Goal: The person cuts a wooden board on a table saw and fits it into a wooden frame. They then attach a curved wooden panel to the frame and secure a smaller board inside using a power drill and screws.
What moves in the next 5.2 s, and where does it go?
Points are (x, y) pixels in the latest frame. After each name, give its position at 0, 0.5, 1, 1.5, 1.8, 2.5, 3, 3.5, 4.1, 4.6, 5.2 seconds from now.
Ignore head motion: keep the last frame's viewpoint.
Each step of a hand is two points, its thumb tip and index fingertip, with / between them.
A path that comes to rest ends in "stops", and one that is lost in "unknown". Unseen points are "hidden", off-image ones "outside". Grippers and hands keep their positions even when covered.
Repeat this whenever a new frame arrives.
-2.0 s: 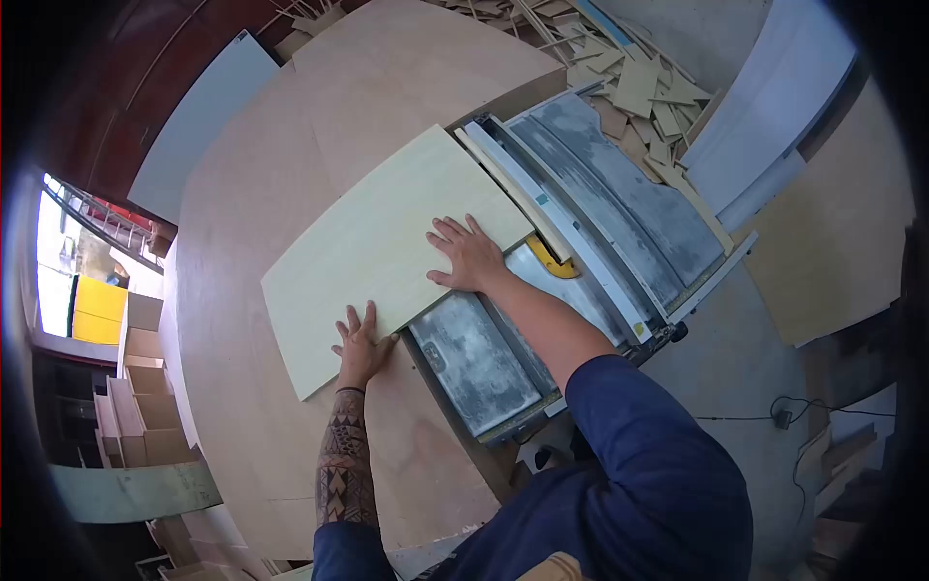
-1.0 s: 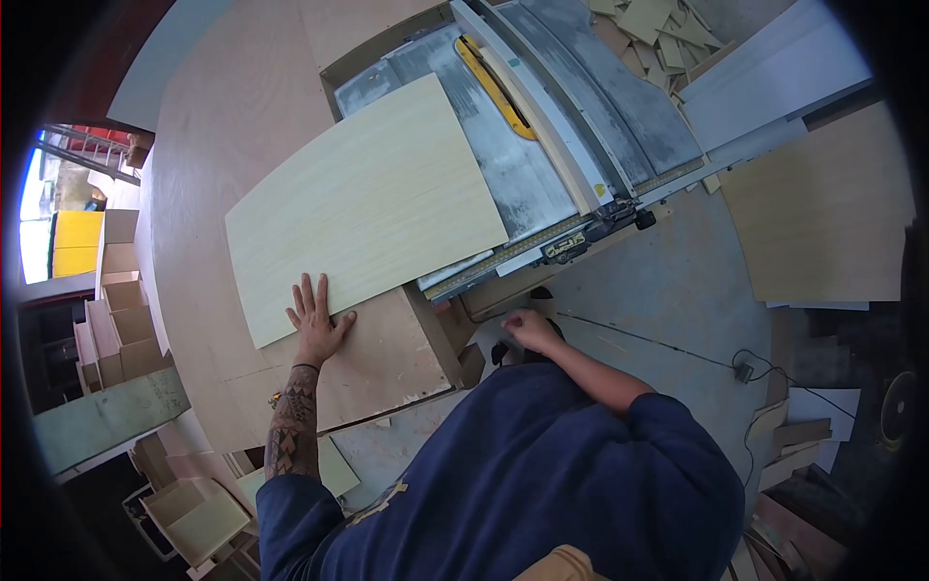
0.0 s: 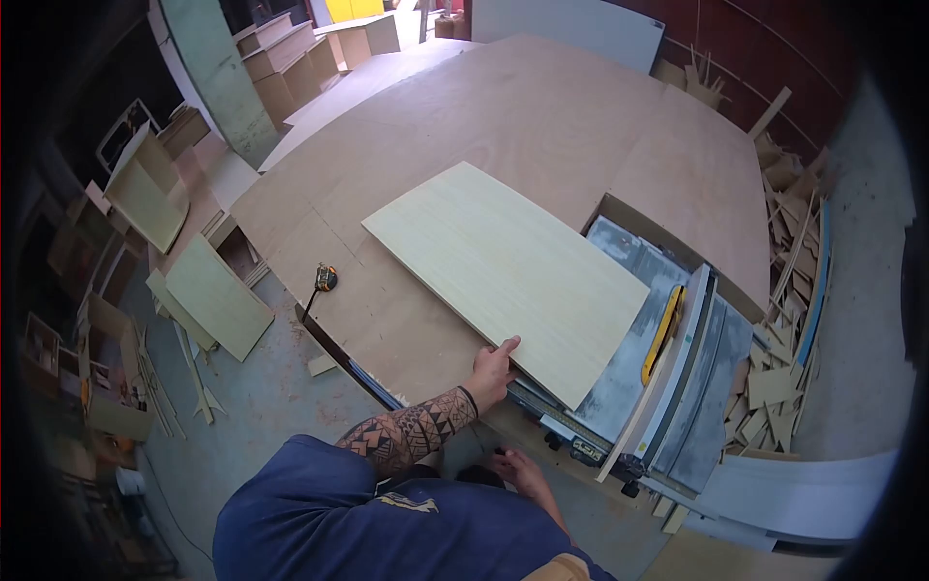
rectangular plywood board: (508, 273) (437, 289) (203, 432) (225, 538) (291, 565) (290, 549) (303, 579) outside outside outside outside
left hand: (516, 335)/(512, 344) (414, 324)/(424, 322) (198, 476)/(209, 458) (230, 565)/(234, 556) outside outside outside outside outside outside outside
right hand: (508, 452)/(503, 449) (497, 472)/(494, 469) (389, 485)/(392, 479) (366, 359)/(381, 328) (354, 355)/(374, 322) (356, 355)/(375, 323) (374, 349)/(385, 321) (314, 380)/(312, 354) (241, 553)/(213, 553) (209, 580)/outside outside

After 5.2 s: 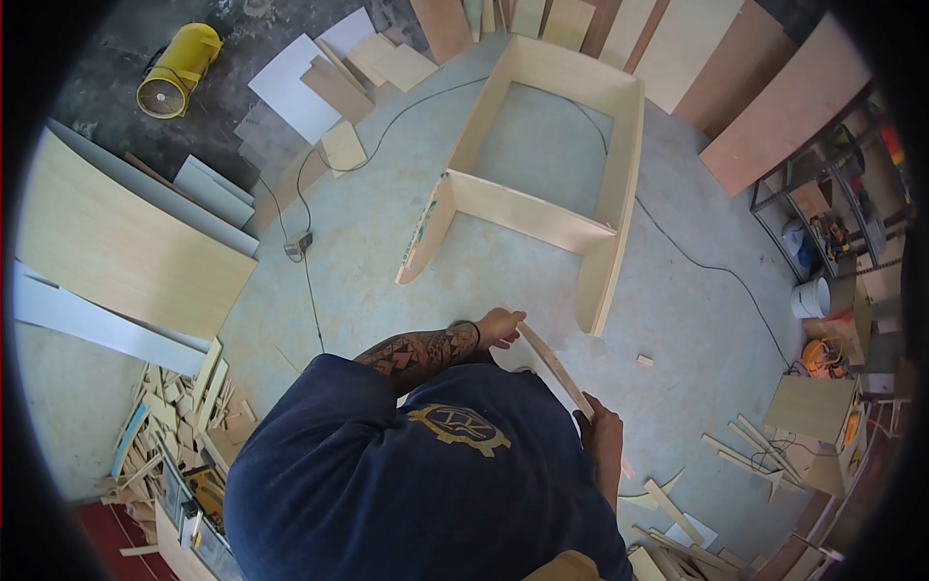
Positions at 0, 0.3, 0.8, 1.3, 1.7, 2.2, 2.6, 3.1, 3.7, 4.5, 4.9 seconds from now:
rectangular plywood board: (552, 375) (577, 344) (587, 324) (573, 349) (572, 296) (602, 285) (593, 378) (591, 486) (710, 466) (787, 415) (797, 376)
wooden frame with curved side panels: (534, 177) (534, 177) (541, 164) (544, 179) (540, 172) (560, 156) (584, 165) (616, 171) (641, 174) (656, 202) (656, 198)
left hand: (524, 314)/(519, 327) (487, 249)/(478, 253) (457, 172)/(441, 172) (448, 173)/(442, 177) (454, 169)/(447, 172) (478, 153)/(471, 156) (511, 144)/(503, 144) (590, 152)/(583, 149) (675, 182)/(669, 161) (734, 220)/(733, 199) (748, 230)/(750, 205)
right hand: (575, 415)/(584, 396) (599, 388)/(611, 376) (626, 340)/(639, 340) (567, 394)/(580, 403) (574, 335)/(583, 344) (587, 345)/(602, 344) (557, 439)/(572, 440) (572, 519)/(576, 523) (695, 503)/(697, 505) (792, 446)/(791, 448) (810, 403)/(810, 404)

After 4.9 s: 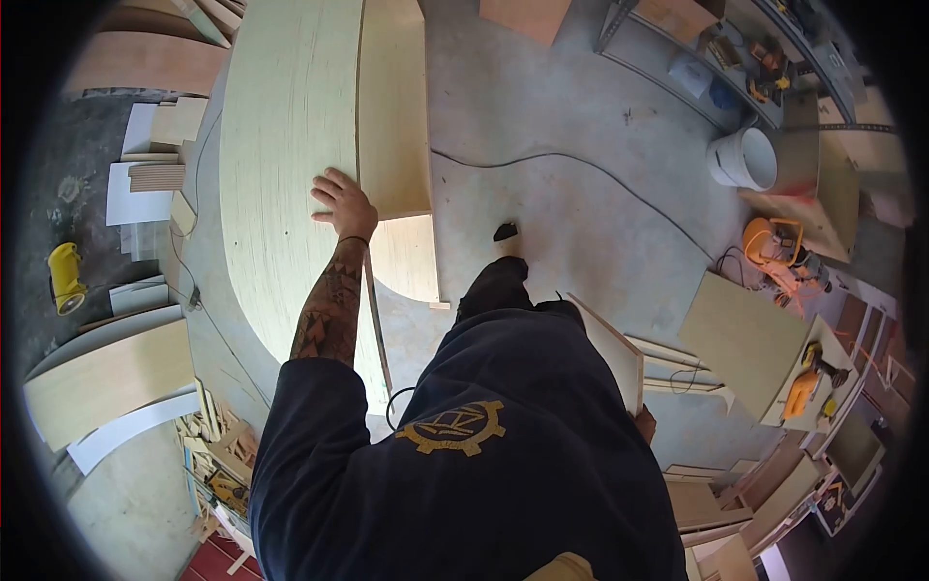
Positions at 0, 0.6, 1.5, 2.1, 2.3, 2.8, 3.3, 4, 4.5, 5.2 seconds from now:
rectangular plywood board: (613, 356) (641, 222) (476, 267) (413, 308) (413, 299) (406, 297) (401, 307) (388, 306) (387, 302) (388, 310)
wooden frame with curved side panels: (327, 167) (340, 182) stops
left hand: (353, 201)/(326, 172) (427, 184)/(392, 157) (492, 365)/(477, 356) (444, 389)/(431, 380) (442, 378)/(428, 369) (436, 369)/(422, 360) (417, 364)/(405, 374) (400, 362)/(395, 364) (398, 364)/(390, 365) (394, 366)/(388, 366)
right hand: (628, 411)/(637, 406) (687, 264)/(683, 247) (487, 305)/(488, 303) (441, 337)/(436, 337) (437, 327)/(436, 327) (427, 322)/(428, 321) (392, 241)/(390, 216) (372, 246)/(372, 235) (378, 238)/(376, 231) (374, 238)/(377, 228)

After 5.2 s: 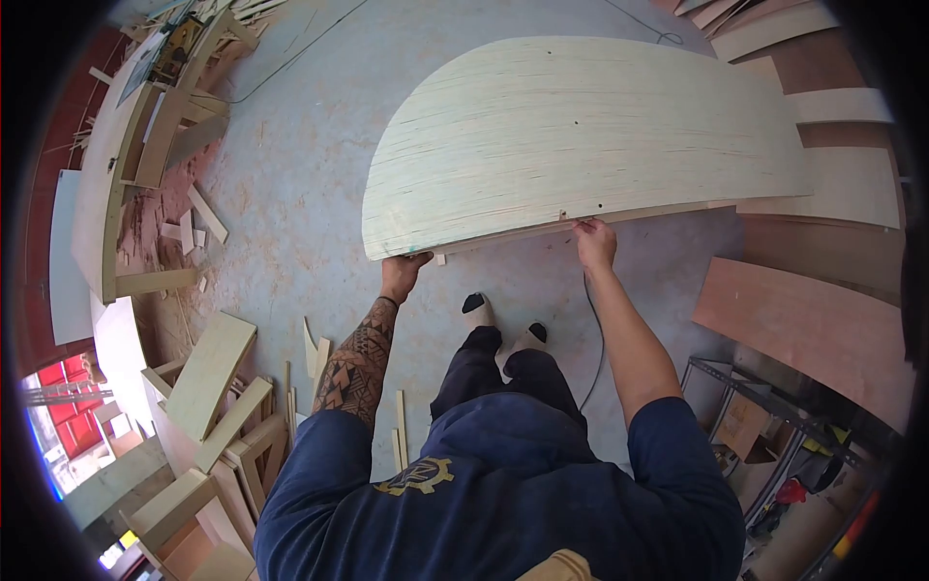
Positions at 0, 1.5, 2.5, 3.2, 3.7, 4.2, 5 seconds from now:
rectangular plywood board: (496, 240) (503, 239) (543, 218) (546, 214) (505, 235) (498, 243) (490, 243)
left hand: (430, 253)/(422, 242) (433, 252)/(425, 237) (407, 259)/(394, 256) (397, 262)/(393, 255) (413, 259)/(395, 254) (409, 258)/(403, 249) (405, 256)/(401, 250)
right hand: (573, 221)/(579, 221) (576, 222)/(579, 220) (593, 210)/(593, 212) (598, 212)/(601, 213) (616, 244)/(620, 240) (661, 338)/(664, 335) (625, 344)/(630, 335)

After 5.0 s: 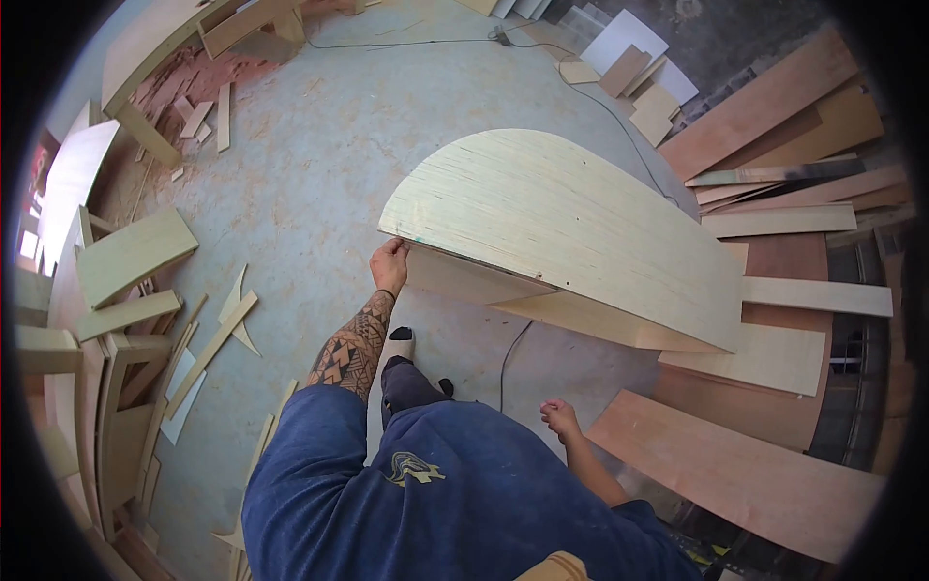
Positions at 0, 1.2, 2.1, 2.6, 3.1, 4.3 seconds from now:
left hand: (405, 245)/(403, 239) (403, 257)/(397, 243) (384, 396)/(392, 387) (313, 396)/(332, 382) (314, 402)/(350, 401) (379, 457)/(383, 452)
right hand: (540, 405)/(544, 402) (465, 445)/(468, 446) (296, 481)/(294, 476) (294, 425)/(293, 438) (313, 452)/(308, 456) (294, 578)/(293, 571)

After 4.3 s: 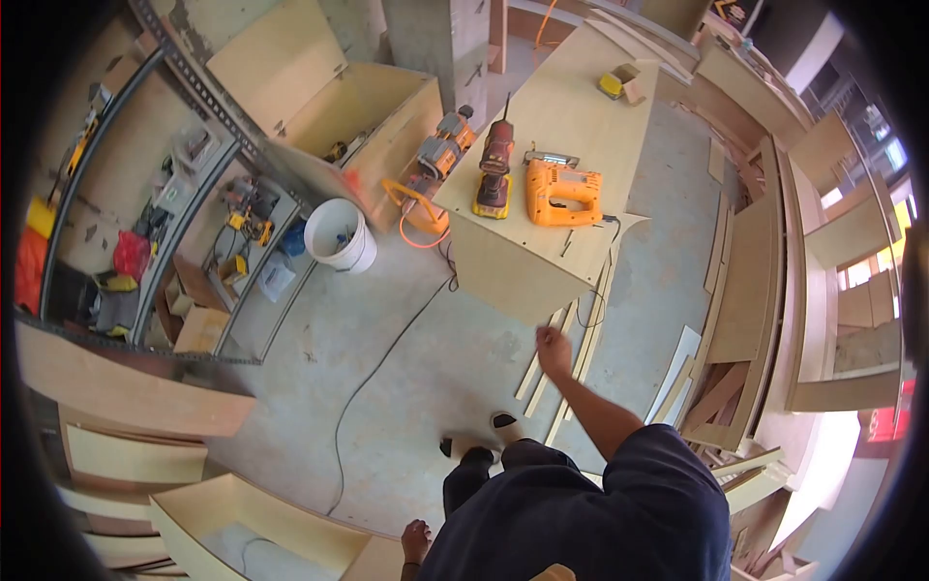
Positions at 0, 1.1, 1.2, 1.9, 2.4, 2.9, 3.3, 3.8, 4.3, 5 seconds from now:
red and yellow cordless drill: (495, 163) (522, 170) (521, 163) (413, 532) outside outside outside outside outside outside
left hand: (426, 524)/(424, 519) (520, 182)/(500, 163) (513, 175)/(500, 157) (430, 572)/(405, 567) outside outside outside outside outside outside
right hand: (541, 330)/(541, 334) (569, 263)/(570, 268) (560, 260)/(562, 264) (369, 469)/(370, 469) outside outside outside outside outside outside

